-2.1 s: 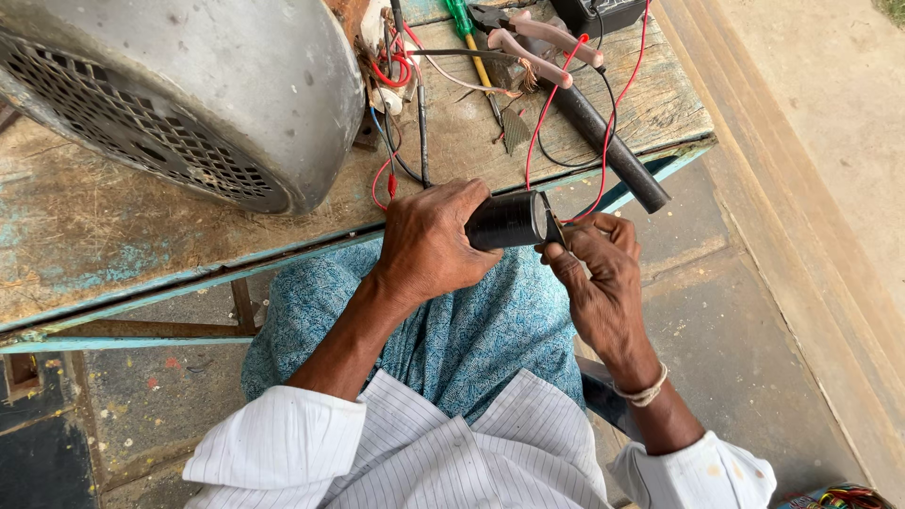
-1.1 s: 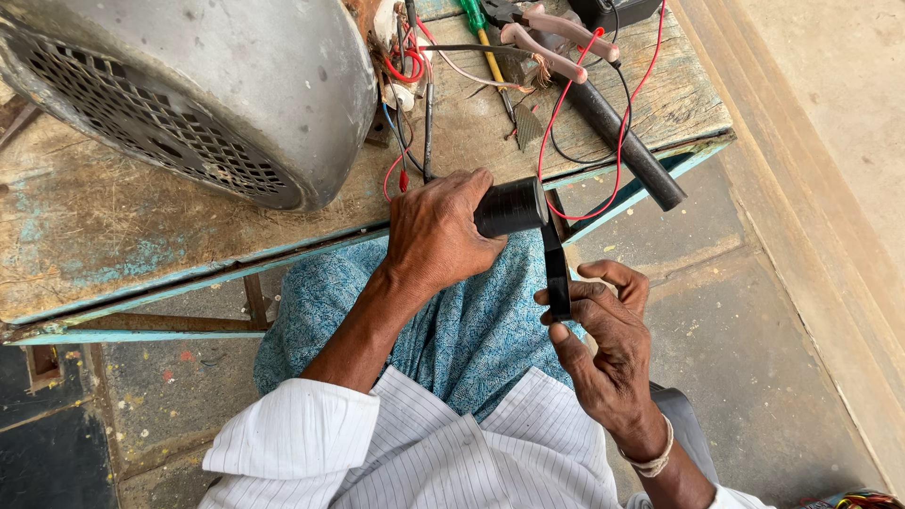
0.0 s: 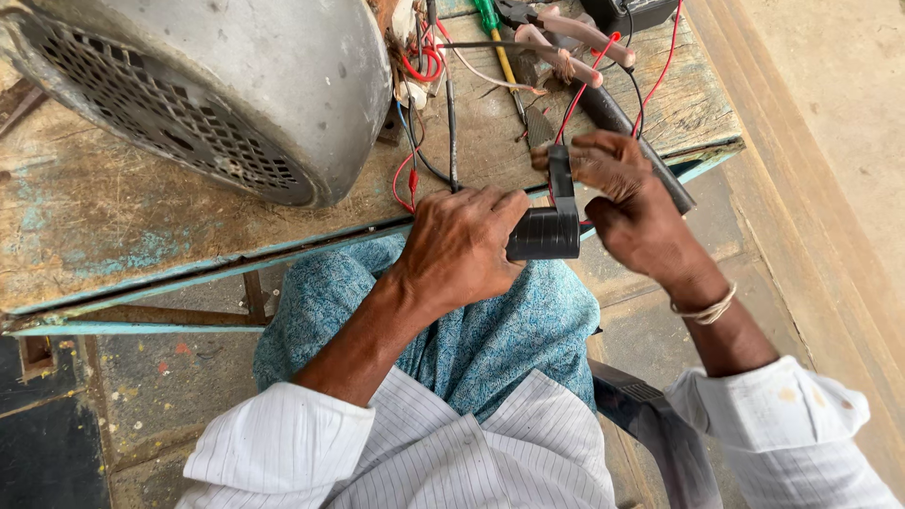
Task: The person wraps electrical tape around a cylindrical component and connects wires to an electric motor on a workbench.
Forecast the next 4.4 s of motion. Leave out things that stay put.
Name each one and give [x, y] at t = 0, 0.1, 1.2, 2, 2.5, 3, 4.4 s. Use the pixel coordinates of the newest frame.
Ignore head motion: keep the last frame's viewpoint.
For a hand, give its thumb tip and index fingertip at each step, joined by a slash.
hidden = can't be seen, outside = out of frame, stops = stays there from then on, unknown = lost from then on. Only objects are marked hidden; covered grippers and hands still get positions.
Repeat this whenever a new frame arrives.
black taped cylindrical capacitor: [534, 235] [538, 234] [544, 239] [642, 209] [554, 192] [531, 219] [517, 170]
black electrical tape: [560, 170] [558, 185] [561, 152] [660, 222] [588, 189] [554, 136] [549, 212]
left hand: [521, 250]/[520, 213] [520, 252]/[519, 211] [517, 251]/[517, 218] [582, 206]/[594, 165] [522, 247]/[528, 224] [491, 257]/[482, 237] [528, 193]/[543, 162]
right hand: [591, 223]/[538, 174] [572, 226]/[538, 185] [611, 194]/[549, 164] [574, 445]/[540, 425] [584, 234]/[596, 137] [558, 120]/[545, 110] [549, 208]/[546, 218]

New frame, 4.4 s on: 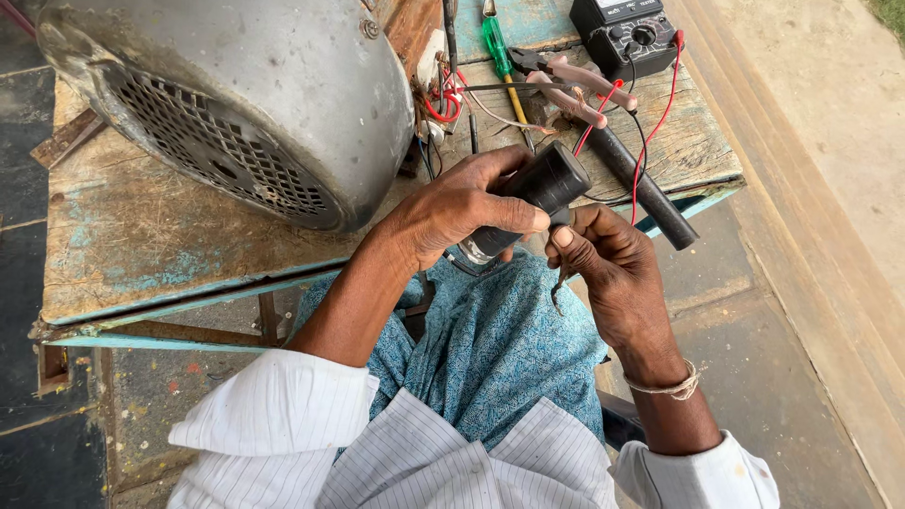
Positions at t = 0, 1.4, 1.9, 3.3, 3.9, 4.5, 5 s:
black taped cylindrical capacitor: [529, 198] [547, 174] [556, 166] [502, 186] [505, 190] [515, 195] [557, 171]
black electrical tape: [560, 238] [560, 212] [566, 218] hidden hidden hidden hidden
left hand: [539, 219]/[554, 190] [572, 201]/[549, 179] [587, 192]/[556, 173] [475, 119]/[523, 150] [480, 120]/[531, 146] [500, 124]/[531, 150] [559, 207]/[549, 174]
right hand: [560, 233]/[557, 243] [553, 208]/[550, 227] [568, 210]/[563, 238] [525, 165]/[517, 126] [530, 172]/[520, 131] [493, 192]/[531, 136] [609, 154]/[564, 139]

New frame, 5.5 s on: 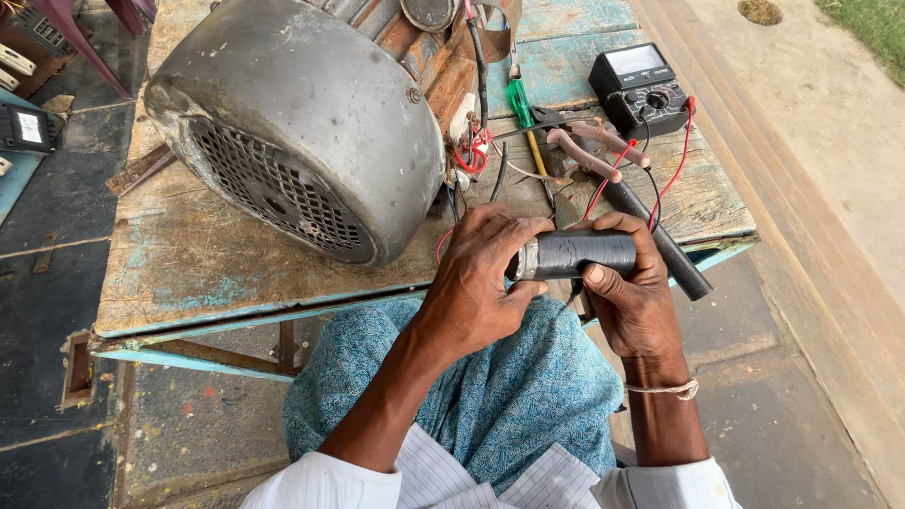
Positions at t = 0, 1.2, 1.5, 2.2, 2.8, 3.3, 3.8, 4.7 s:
black taped cylindrical capacitor: [574, 254] [529, 276] [534, 276] [510, 264] [519, 210] [636, 101] [579, 46] [540, 9]
left hand: [538, 292]/[546, 224] [509, 303]/[501, 241] [517, 300]/[511, 238] [546, 268]/[518, 240] [536, 141]/[523, 152] [536, 111]/[507, 64] [530, 133]/[488, 82] [490, 89]/outside
right hand: [587, 270]/[597, 223] [567, 192]/[574, 182] [522, 310]/[531, 272] [540, 279]/[529, 251] [504, 232]/[506, 216] [659, 77]/[638, 84] [607, 16]/[583, 37] outside/[528, 21]

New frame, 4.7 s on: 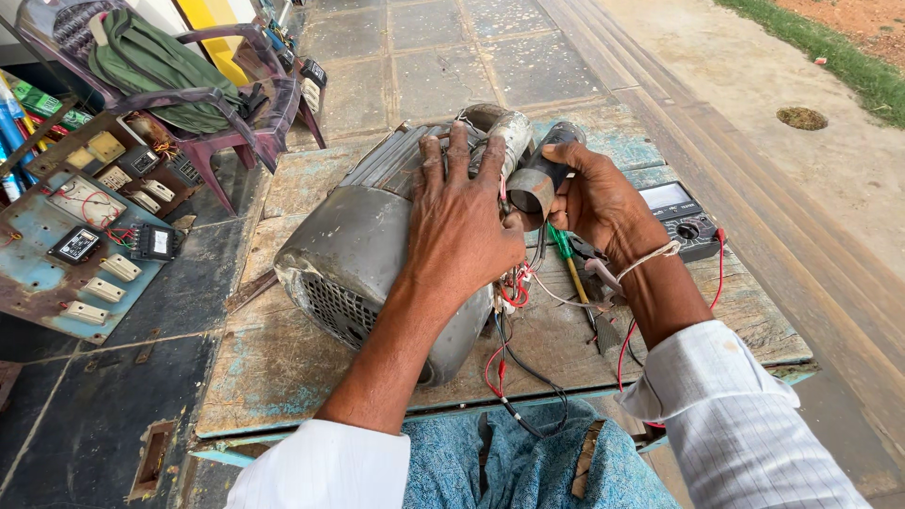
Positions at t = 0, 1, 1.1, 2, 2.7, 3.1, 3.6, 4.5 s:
black taped cylindrical capacitor: [554, 156] [534, 188] [535, 189] [533, 198] [526, 194] [534, 194] [530, 201] [527, 202]
left hand: [512, 223]/[493, 132] [499, 219]/[499, 129] [500, 220]/[502, 130] [494, 208]/[501, 132] [513, 236]/[520, 169] [525, 244]/[528, 176] [531, 250]/[527, 178] [495, 240]/[521, 172]
right hand: [551, 151]/[546, 163] [534, 153]/[539, 149] [538, 154]/[537, 148] [536, 163]/[533, 155] [565, 157]/[543, 173] [561, 158]/[550, 172] [557, 168]/[551, 181] [548, 174]/[526, 183]

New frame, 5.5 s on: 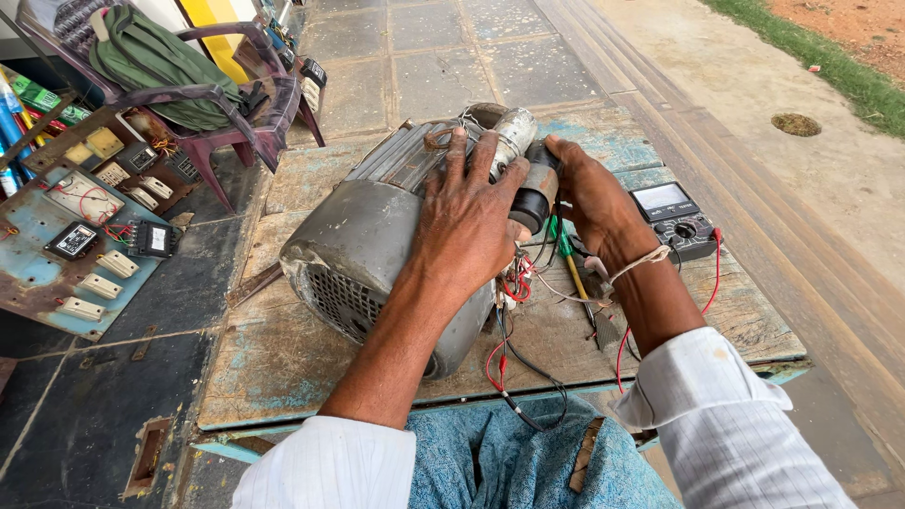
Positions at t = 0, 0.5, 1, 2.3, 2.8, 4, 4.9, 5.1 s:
black taped cylindrical capacitor: [536, 188] [556, 157] [569, 244] [559, 256] stops
left hand: [521, 241]/[521, 167] [502, 224]/[523, 170] [522, 235]/[526, 164] [509, 213]/[487, 133] [517, 225]/[489, 133] [519, 216]/[507, 145] [525, 225]/[507, 142] [527, 229]/[509, 141]
right hand: [553, 141]/[534, 160] [585, 122]/[563, 154] [590, 212]/[621, 215] [530, 177]/[524, 188] [527, 168]/[518, 185] [565, 168]/[532, 176] [552, 182]/[544, 208] [542, 215]/[534, 206]

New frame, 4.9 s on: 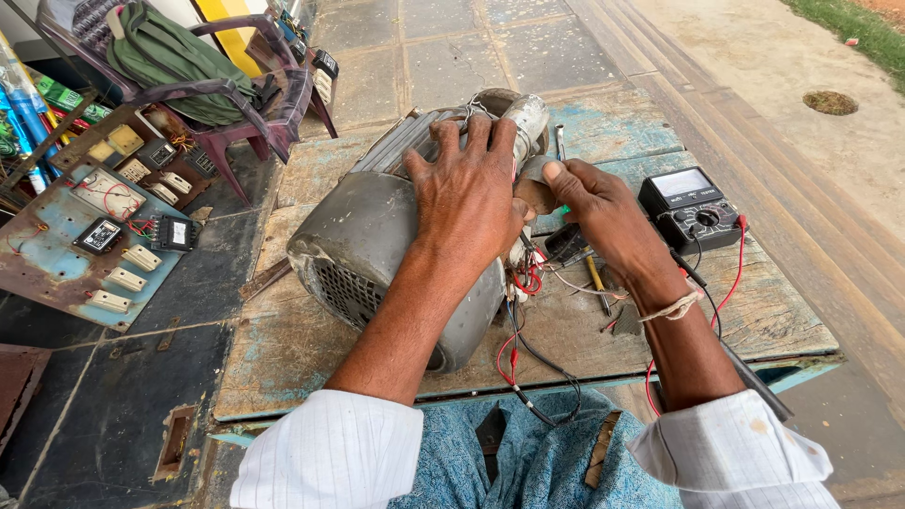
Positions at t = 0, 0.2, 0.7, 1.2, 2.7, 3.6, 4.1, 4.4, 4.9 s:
left hand: [527, 214]/[508, 128] [529, 217]/[509, 127] [526, 209]/[507, 129] [514, 212]/[503, 130] [441, 238]/[396, 196] [452, 212]/[425, 166] [449, 229]/[428, 179] [442, 230]/[414, 178] [441, 230]/[409, 174]
right hand: [554, 169]/[547, 196] [545, 203]/[537, 194] [537, 211]/[548, 215] [538, 210]/[536, 200] [546, 147]/[528, 153] [533, 224]/[543, 202] [469, 283]/[507, 248] [468, 292]/[503, 260] [467, 290]/[502, 253]

